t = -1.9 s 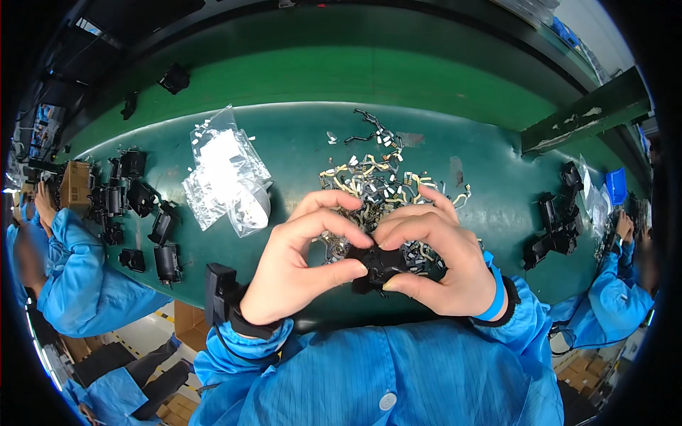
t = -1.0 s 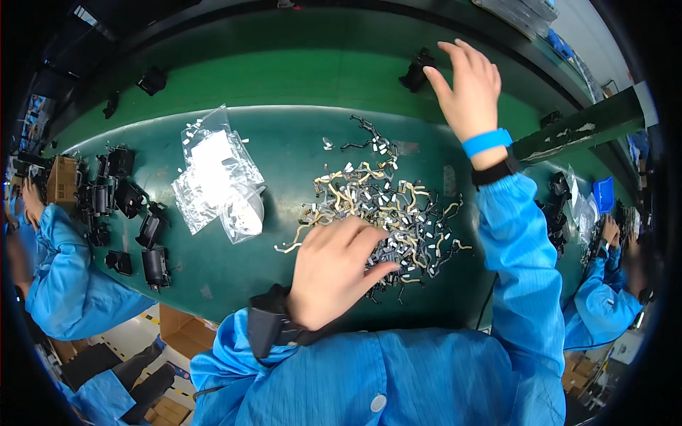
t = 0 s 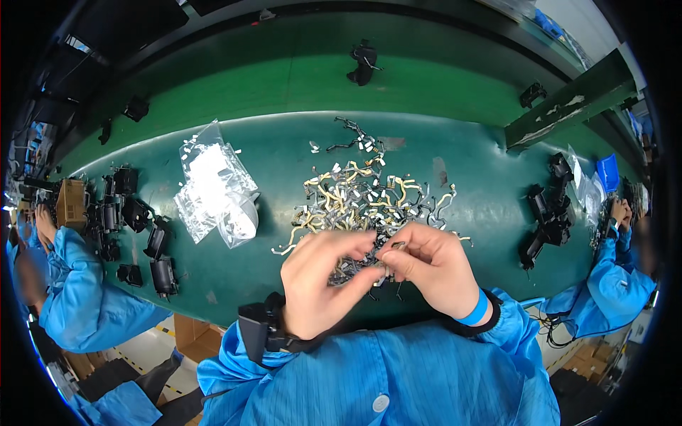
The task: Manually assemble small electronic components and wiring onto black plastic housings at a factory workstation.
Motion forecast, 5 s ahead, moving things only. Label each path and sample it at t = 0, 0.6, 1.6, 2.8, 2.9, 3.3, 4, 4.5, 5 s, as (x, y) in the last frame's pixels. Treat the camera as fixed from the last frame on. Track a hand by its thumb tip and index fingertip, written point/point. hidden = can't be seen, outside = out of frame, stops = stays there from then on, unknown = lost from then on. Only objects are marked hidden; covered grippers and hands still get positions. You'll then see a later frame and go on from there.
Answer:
black plastic housing: (530, 249) (530, 249) (530, 249) (530, 249) (530, 249) (530, 249) (512, 256) (462, 244) (375, 224)
thin flex ribbon cable: (392, 248) (379, 264) (394, 253) (365, 265) (368, 265) (373, 281) (346, 266) (329, 218) (328, 200)
left hand: (380, 269)/(372, 240) (359, 276)/(370, 268) (340, 259)/(342, 252) (359, 290)/(372, 277) (359, 289)/(370, 279) (362, 280)/(363, 280) (344, 264)/(341, 263) (307, 217)/(317, 217) (282, 254)/(309, 208)
right hand: (384, 256)/(384, 257) (386, 259)/(381, 275) (382, 264)/(384, 261) (385, 264)/(381, 279) (382, 265)/(377, 281) (418, 277)/(414, 281) (497, 265)/(528, 259) (436, 284)/(485, 204) (367, 260)/(406, 185)

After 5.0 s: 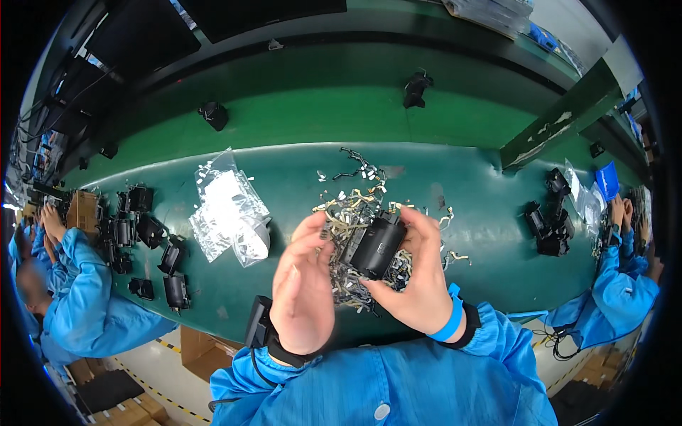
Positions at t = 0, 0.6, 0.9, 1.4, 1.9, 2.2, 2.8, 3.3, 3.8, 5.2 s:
black plastic housing: (375, 246) (381, 252) (388, 248) (389, 249) (388, 239) (388, 241) (385, 242) (374, 256) (368, 262) (357, 274)
thin flex ribbon cable: (332, 225) (370, 220) (385, 221) (386, 221) (387, 225) (383, 224) (381, 224) (372, 233) (370, 232) (370, 269)
left hand: (293, 271)/(317, 232) (324, 274)/(356, 228) (338, 281)/(369, 235) (348, 287)/(370, 238) (355, 287)/(375, 246) (353, 288)/(370, 245) (352, 289)/(369, 251) (340, 289)/(361, 252) (341, 284)/(357, 246) (375, 300)/(349, 270)
right hand: (369, 279)/(402, 211) (360, 279)/(414, 226) (360, 277)/(418, 224) (362, 278)/(419, 225) (369, 271)/(417, 221) (366, 273)/(417, 223) (372, 275)/(414, 219) (364, 288)/(393, 225) (358, 296)/(386, 228) (392, 276)/(389, 263)

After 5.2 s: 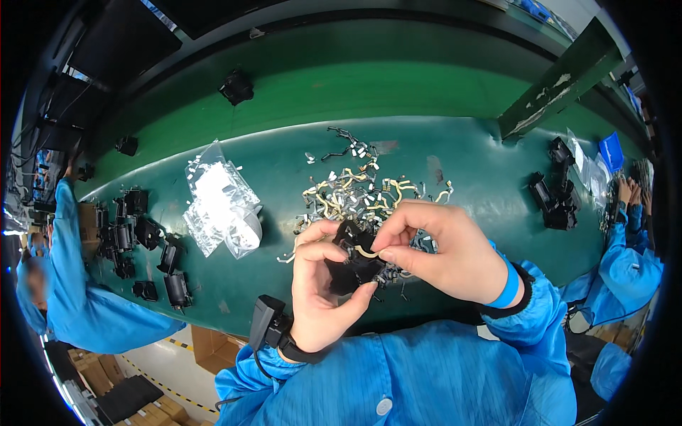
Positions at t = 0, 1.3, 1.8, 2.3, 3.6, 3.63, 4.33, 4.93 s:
black plastic housing: (353, 259) (364, 258) (366, 254) (365, 260) (399, 63) stops
left hand: (373, 286)/(342, 254) (353, 268)/(352, 263) (338, 268)/(337, 260) (348, 270)/(342, 258) (329, 248)/(333, 231) (328, 248)/(331, 231) (337, 249)/(340, 234) (368, 238)/(372, 231)
right hand: (388, 259)/(384, 244) (372, 280)/(372, 256) (376, 280)/(376, 269) (375, 285)/(378, 268) (411, 64)/(413, 44) (412, 67)/(415, 48) (404, 191)/(408, 184) (399, 242)/(395, 233)

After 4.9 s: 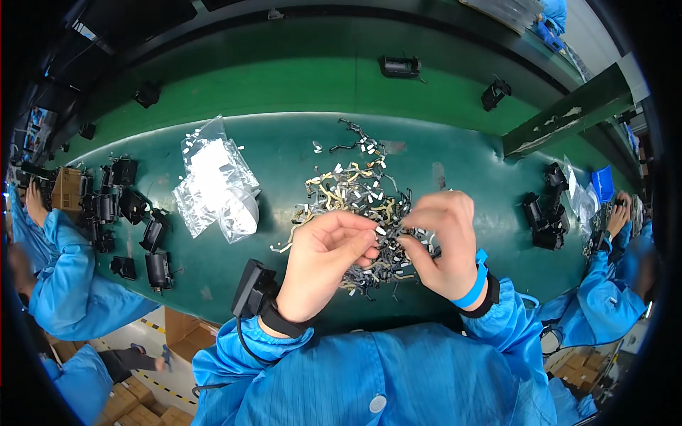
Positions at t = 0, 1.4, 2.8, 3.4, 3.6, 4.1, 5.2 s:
black plastic housing: (533, 211) (533, 211) (533, 211) (533, 211) (533, 211) (533, 211) (525, 199)
thin flex ribbon cable: (402, 228) (408, 223) (418, 223) (420, 212) (399, 229) (388, 262) (339, 258)
left hand: (371, 234)/(374, 228) (368, 250)/(354, 238) (225, 221)/(224, 219) (217, 221)/(215, 213) (255, 236)/(250, 222) (363, 289)/(379, 273) (330, 256)/(330, 253)
right hand: (400, 242)/(401, 232) (405, 228)/(414, 218) (399, 242)/(406, 241) (406, 240)/(415, 236) (394, 251)/(402, 245) (389, 275)/(390, 277) (508, 203)/(533, 207)

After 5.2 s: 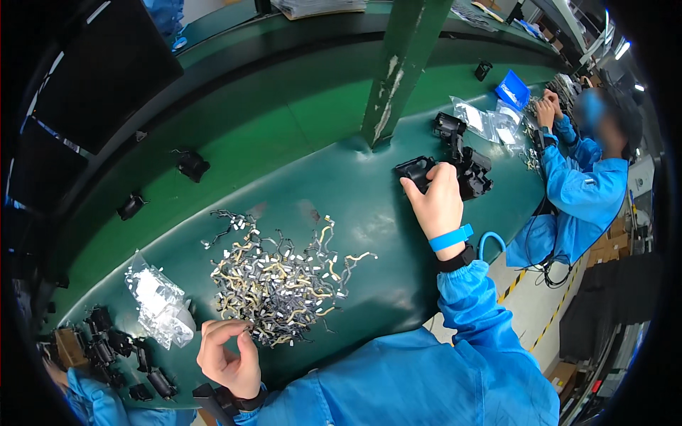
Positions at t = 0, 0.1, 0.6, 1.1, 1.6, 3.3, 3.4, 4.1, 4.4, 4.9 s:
black plastic housing: (416, 174) (415, 174) (261, 273) (255, 286) (254, 284) (241, 306) (239, 307) (248, 310) (247, 318) (244, 323)
thin flex ribbon cable: (250, 327) (246, 324) (223, 294) (236, 267) (248, 260) (254, 279) (252, 280) (259, 290) (256, 299) (263, 312)
left hand: (244, 328)/(240, 327) (240, 328)/(235, 326) (200, 345)/(200, 306) (223, 339)/(229, 282) (236, 334)/(240, 279) (236, 351)/(252, 294) (233, 352)/(251, 295) (251, 346)/(256, 299) (297, 327)/(248, 305) (289, 330)/(243, 315)
right hand: (406, 185)/(434, 172) (405, 184)/(437, 162) (302, 296)/(281, 233) (281, 309)/(285, 250) (280, 309)/(287, 248) (286, 322)/(255, 275) (288, 320)/(254, 277) (300, 318)/(258, 294) (293, 333)/(251, 300) (278, 311)/(271, 301)

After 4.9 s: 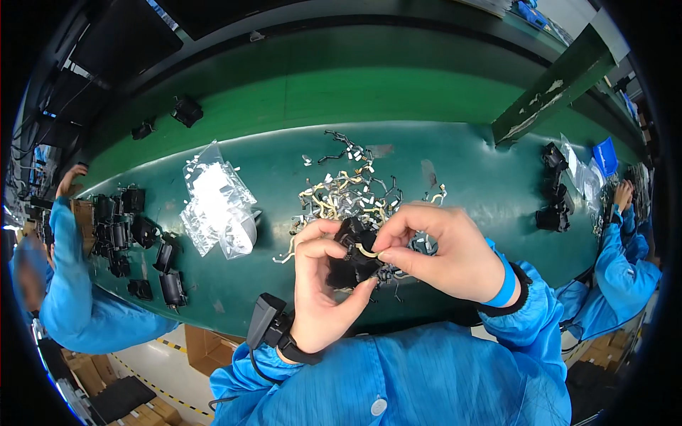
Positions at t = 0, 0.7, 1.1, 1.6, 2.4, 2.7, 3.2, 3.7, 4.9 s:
black plastic housing: (353, 256) (361, 258) (361, 256) (362, 256) (362, 262) (358, 259) (362, 261) (360, 262) (343, 77)
thin flex ribbon cable: (365, 251) (364, 256) (364, 267) (361, 259) (360, 261) (365, 264) (363, 264) (359, 264) hidden
left hand: (373, 281)/(342, 248) (375, 290)/(352, 249) (365, 282)/(352, 254) (353, 266)/(356, 260) (341, 264)/(339, 260) (348, 264)/(344, 254) (346, 266)/(341, 261) (344, 266)/(338, 258) (319, 248)/(312, 224)
right hand: (388, 256)/(385, 242) (385, 273)/(381, 243) (375, 275)/(377, 243) (373, 277)/(377, 249) (373, 281)/(373, 263) (375, 283)/(377, 266) (374, 283)/(378, 263) (368, 285)/(375, 251) (355, 78)/(352, 55)

